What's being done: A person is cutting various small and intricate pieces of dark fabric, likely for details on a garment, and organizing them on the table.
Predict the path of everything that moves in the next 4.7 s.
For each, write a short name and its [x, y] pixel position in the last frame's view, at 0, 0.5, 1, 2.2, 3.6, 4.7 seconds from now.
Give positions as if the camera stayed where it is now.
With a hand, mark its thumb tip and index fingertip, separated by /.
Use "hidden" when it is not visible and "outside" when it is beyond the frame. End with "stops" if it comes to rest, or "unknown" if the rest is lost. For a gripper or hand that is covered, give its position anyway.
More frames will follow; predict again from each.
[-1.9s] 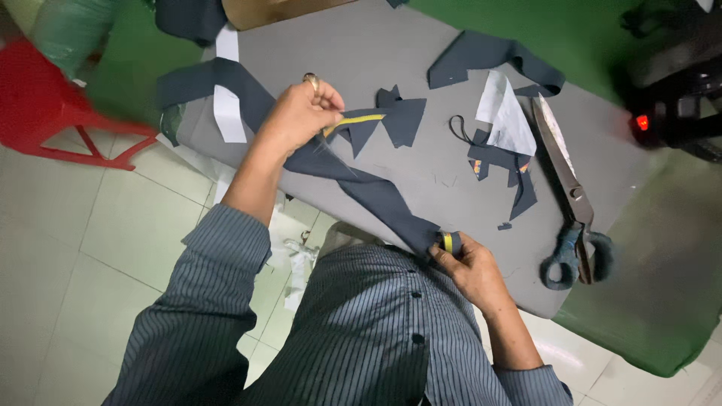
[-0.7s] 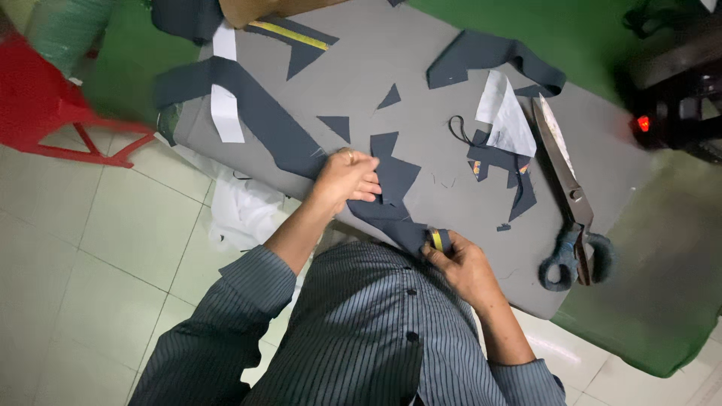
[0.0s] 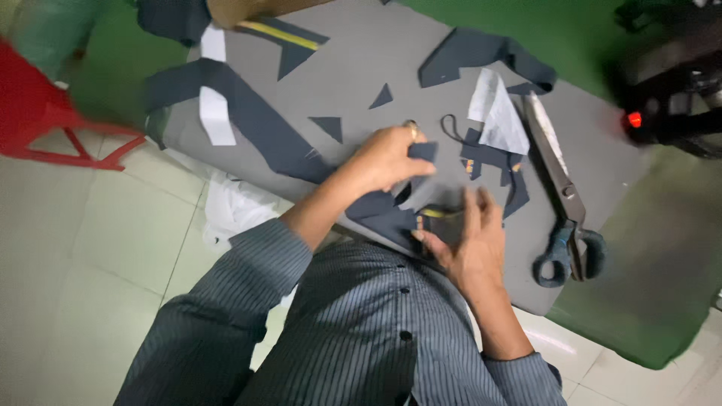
small dark fabric pattern piece: [417, 160] [436, 163] [436, 159] [444, 173] [444, 166] [431, 199]
left hand: [431, 169]/[424, 158] [425, 142]/[413, 126] [415, 146]/[405, 132] [411, 227]/[409, 213] [394, 165]/[377, 158] [354, 193]/[388, 188]
right hand: [419, 235]/[464, 192] [441, 181]/[440, 192] [443, 177]/[442, 190] [469, 193]/[468, 198] [435, 186]/[450, 172] [454, 182]/[448, 188]

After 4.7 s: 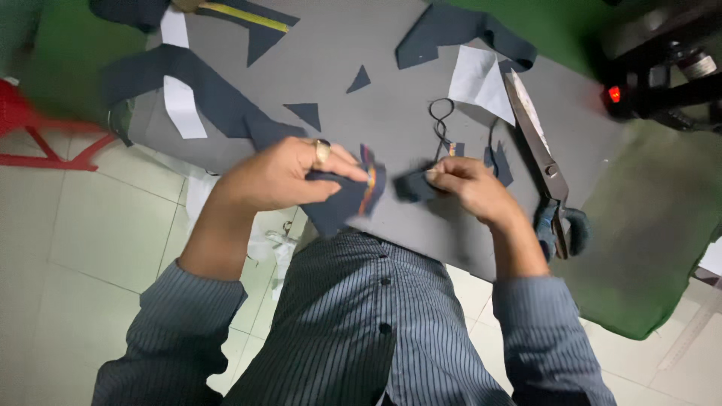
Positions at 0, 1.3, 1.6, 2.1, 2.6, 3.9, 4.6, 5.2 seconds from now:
long dark fabric strip: [257, 126] [274, 138] [254, 148] [264, 153] stops
small dark fabric pattern piece: [415, 185] [427, 184] [418, 199] [397, 185] [394, 185] stops
left hand: [333, 182]/[368, 176] [315, 176]/[311, 166] [316, 153]/[314, 131] [378, 178]/[385, 154] [382, 190]/[370, 177] [365, 166]/[359, 151] [373, 169]/[369, 152] [374, 164]/[364, 148]
right hand: [437, 167]/[432, 174] [447, 189]/[444, 186] [428, 199]/[427, 199] [414, 199]/[413, 200] [415, 202]/[417, 202] [408, 196]/[412, 196] [415, 198]/[418, 197] [413, 198]/[418, 198]

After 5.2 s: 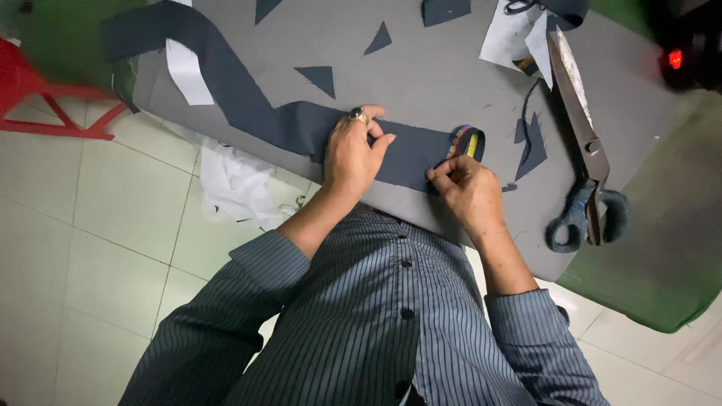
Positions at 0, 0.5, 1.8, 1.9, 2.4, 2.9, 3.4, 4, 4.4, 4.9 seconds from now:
large tailor's scissors with blue handles: [589, 151] [588, 150] [370, 243] [371, 234] [390, 261] [484, 242] [486, 235] [468, 207] [510, 228] [477, 253]
left hand: [391, 136]/[381, 119] [416, 204]/[424, 185] [387, 205]/[421, 167] [387, 205]/[421, 168] [387, 205]/[419, 166] [388, 167]/[368, 125] [400, 177]/[368, 129] [401, 176]/[367, 129] [398, 176]/[369, 132] [399, 195]/[399, 188]
right hand: [432, 175]/[438, 175] [572, 237]/[594, 211] [316, 280]/[330, 265] [317, 264]/[334, 255] [348, 314]/[363, 290] [504, 309]/[498, 286] [513, 296]/[517, 284] [493, 262]/[494, 244] [515, 300]/[515, 293] [506, 321]/[497, 296]

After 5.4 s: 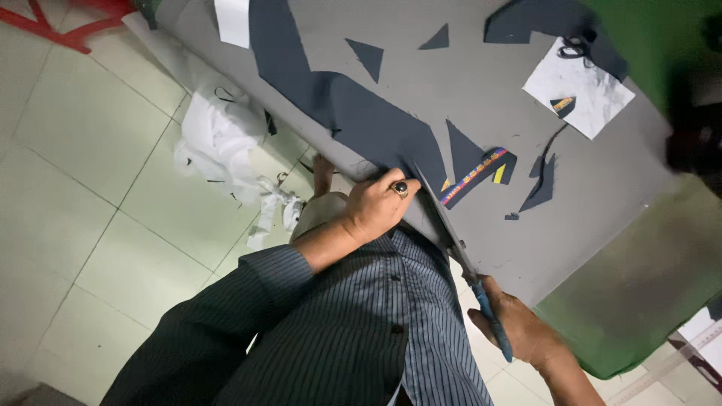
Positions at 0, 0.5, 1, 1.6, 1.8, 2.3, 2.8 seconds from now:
large tailor's scissors with blue handles: [459, 251] [457, 241] [382, 264] [343, 171] [342, 173] [372, 228] [624, 271]
long dark fabric strip: [311, 92] [313, 96] [288, 68] [288, 68] [288, 68] [288, 68] [299, 2]
left hand: [407, 188]/[414, 190] [405, 185]/[407, 197] [378, 116]/[386, 107] [364, 132]/[390, 124] [366, 131]/[390, 122] [340, 141]/[362, 116] [373, 52]/[393, 37]
right hand: [473, 315]/[475, 296] [478, 297]/[472, 279] [362, 329]/[360, 313] [269, 182]/[292, 190] [275, 184]/[289, 192] [321, 260]/[329, 266] [566, 289]/[583, 302]

